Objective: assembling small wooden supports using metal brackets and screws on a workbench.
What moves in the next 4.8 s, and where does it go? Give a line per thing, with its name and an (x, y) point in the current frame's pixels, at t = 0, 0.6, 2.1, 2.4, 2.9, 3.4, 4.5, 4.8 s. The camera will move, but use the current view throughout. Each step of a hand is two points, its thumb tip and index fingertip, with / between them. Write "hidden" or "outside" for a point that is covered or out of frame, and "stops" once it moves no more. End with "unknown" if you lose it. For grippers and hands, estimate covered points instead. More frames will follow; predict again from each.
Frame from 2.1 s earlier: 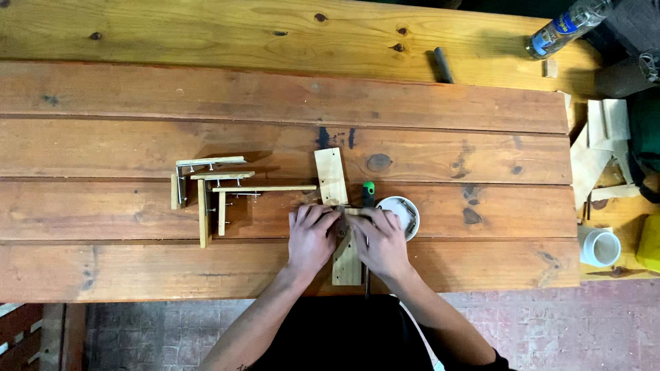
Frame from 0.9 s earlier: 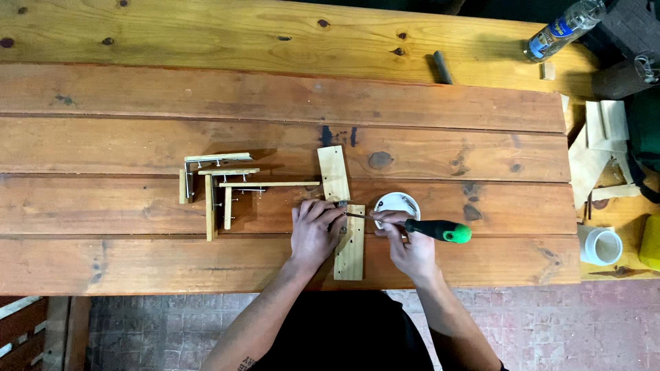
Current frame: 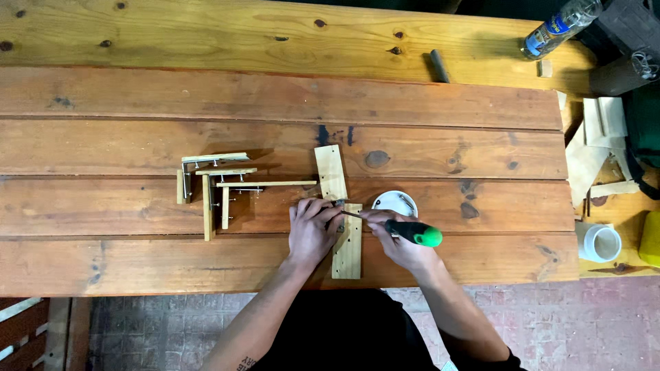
green and black screwdriver: (400, 228) (384, 226) (375, 216) (369, 217) (361, 210) (360, 194) (380, 214) (365, 229)
long wooden plank with metal bracket: (348, 242) (347, 243) (347, 243) (347, 243) (346, 243) (347, 243) (346, 232) (338, 229)
left hand: (344, 215)/(342, 210) (344, 215)/(342, 211) (343, 215)/(342, 211) (343, 216)/(342, 212) (342, 215)/(341, 213) (342, 215)/(341, 213) (360, 242)/(328, 205) (333, 246)/(331, 212)
right hand: (369, 222)/(369, 218) (358, 224)/(358, 220) (351, 215)/(358, 215) (350, 216)/(355, 216) (350, 214)/(355, 214) (345, 209)/(349, 209) (367, 243)/(373, 238) (363, 244)/(366, 238)

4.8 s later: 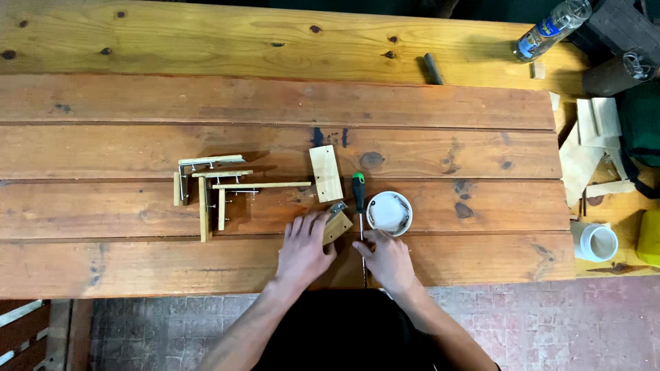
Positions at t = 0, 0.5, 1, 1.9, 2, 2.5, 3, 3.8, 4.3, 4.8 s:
long wooden plank with metal bracket: (333, 229) (328, 234) (365, 201) (374, 191) (375, 192) (369, 198) (353, 203) (344, 201) (341, 204) (337, 205)
short wooden plank: (326, 173) (326, 173) (326, 173) (316, 241) (318, 248) (333, 253) (332, 242) (336, 236) stops
white dish of screws: (389, 213) (389, 213) (389, 213) (389, 213) (389, 213) (389, 213) (389, 213) (389, 213) (390, 214) (377, 227)
left hand: (328, 245)/(326, 212) (329, 254)/(348, 237) (331, 225)/(343, 214) (298, 257)/(302, 236) (292, 260)/(307, 241) (319, 266)/(330, 249) (339, 275)/(333, 245) (343, 250)/(338, 235) (341, 239)/(342, 234) (341, 236)/(345, 231)
right hand: (358, 244)/(362, 238) (357, 227)/(347, 221) (370, 225)/(366, 221) (371, 216)/(369, 209) (371, 217)/(368, 210) (363, 224)/(362, 212) (353, 215)/(353, 204) (344, 206)/(350, 203) (393, 208)/(396, 193) (388, 236)/(392, 225)

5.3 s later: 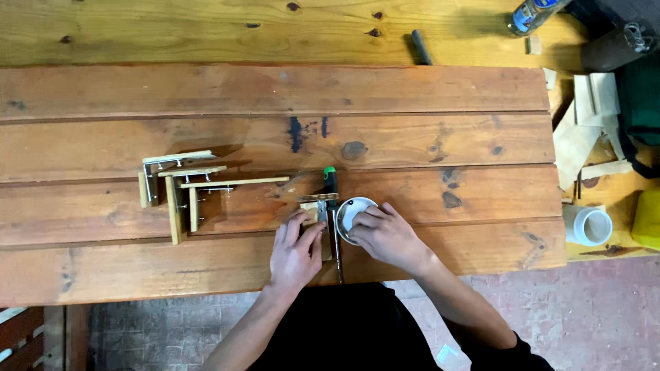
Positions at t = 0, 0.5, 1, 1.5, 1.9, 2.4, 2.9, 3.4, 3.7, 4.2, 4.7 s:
green and black screwdriver: (333, 208) (333, 208) (333, 208) (328, 210) (377, 199) (379, 234) (370, 242) (365, 244) (365, 248) (362, 242) (359, 244)
right hand: (351, 235)/(357, 236) (329, 228)/(331, 225) (326, 228)/(330, 224) (327, 200)/(341, 198) (380, 196)/(381, 186) (375, 235)/(377, 224) (352, 242)/(362, 229) (348, 239)/(347, 238) (343, 239)/(347, 236) (339, 238)/(343, 234) (335, 237)/(342, 238)

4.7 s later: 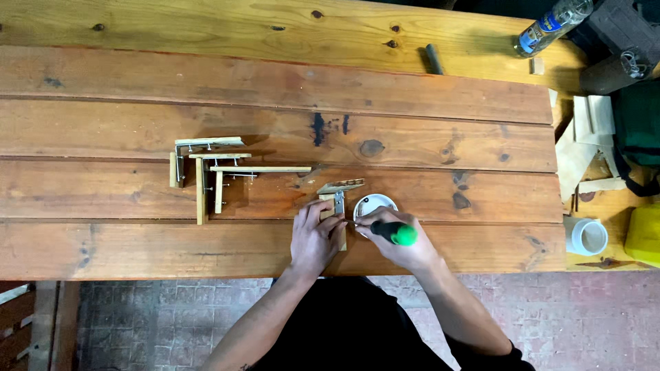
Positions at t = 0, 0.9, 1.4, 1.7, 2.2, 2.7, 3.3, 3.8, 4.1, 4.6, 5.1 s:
green and black screwdriver: (385, 230) (382, 216) (415, 185) (359, 197) (352, 193) stops
long wooden plank with metal bracket: (341, 185) (340, 186) (340, 185) (339, 185) (339, 186) (317, 194) (317, 194) (344, 189) stops
right hand: (359, 225)/(365, 226) (347, 214)/(362, 215) (377, 201)/(380, 199) (352, 217)/(356, 208) (351, 223)/(352, 214) (360, 221)/(357, 218) (358, 216)/(361, 219) (349, 206)/(348, 204) (345, 206)/(346, 204) (347, 200)/(352, 203) (346, 202)/(357, 196)

